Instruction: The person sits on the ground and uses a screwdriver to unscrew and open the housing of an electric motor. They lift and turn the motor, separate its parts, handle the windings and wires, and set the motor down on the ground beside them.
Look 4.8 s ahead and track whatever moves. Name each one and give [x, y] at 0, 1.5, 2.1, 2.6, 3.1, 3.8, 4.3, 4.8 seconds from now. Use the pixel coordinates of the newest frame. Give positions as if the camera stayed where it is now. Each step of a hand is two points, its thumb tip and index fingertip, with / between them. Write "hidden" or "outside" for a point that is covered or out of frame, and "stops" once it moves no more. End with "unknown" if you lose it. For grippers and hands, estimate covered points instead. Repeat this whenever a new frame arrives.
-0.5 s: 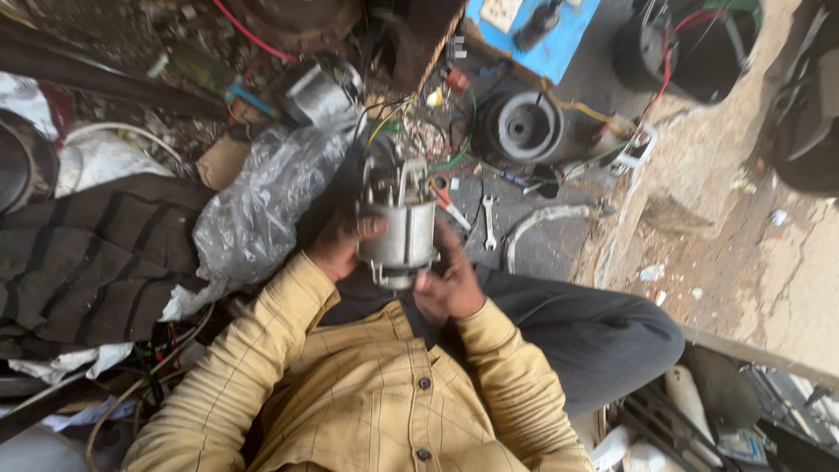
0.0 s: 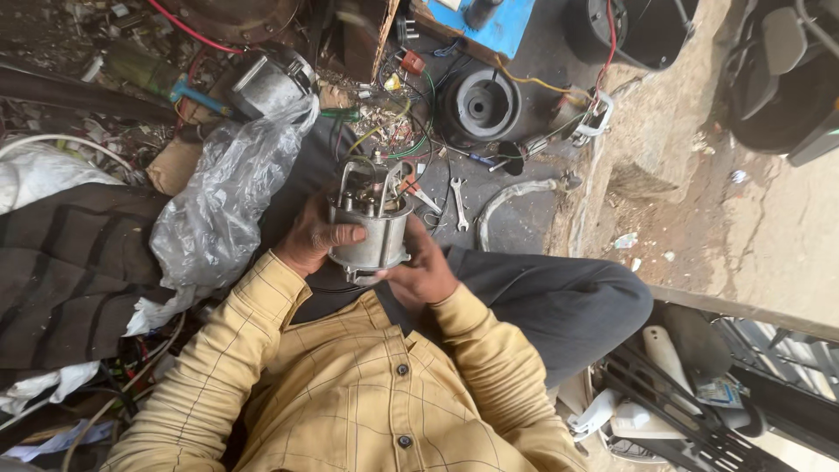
silver electric motor with wires: [368, 229] [482, 116] [486, 117] [505, 103] [511, 107] [509, 93] stops
left hand: [359, 237]/[377, 191] [510, 149]/[517, 96] [515, 149]/[525, 81] [545, 133]/[554, 73] [539, 134]/[558, 37] [275, 15]/outside unknown
right hand: [374, 275]/[384, 202] [564, 177]/[565, 168] [552, 175]/[547, 157] [519, 172]/[508, 147] [513, 171]/[501, 150] [487, 156]/[492, 148] [434, 196]/[441, 183] [435, 203]/[439, 189]

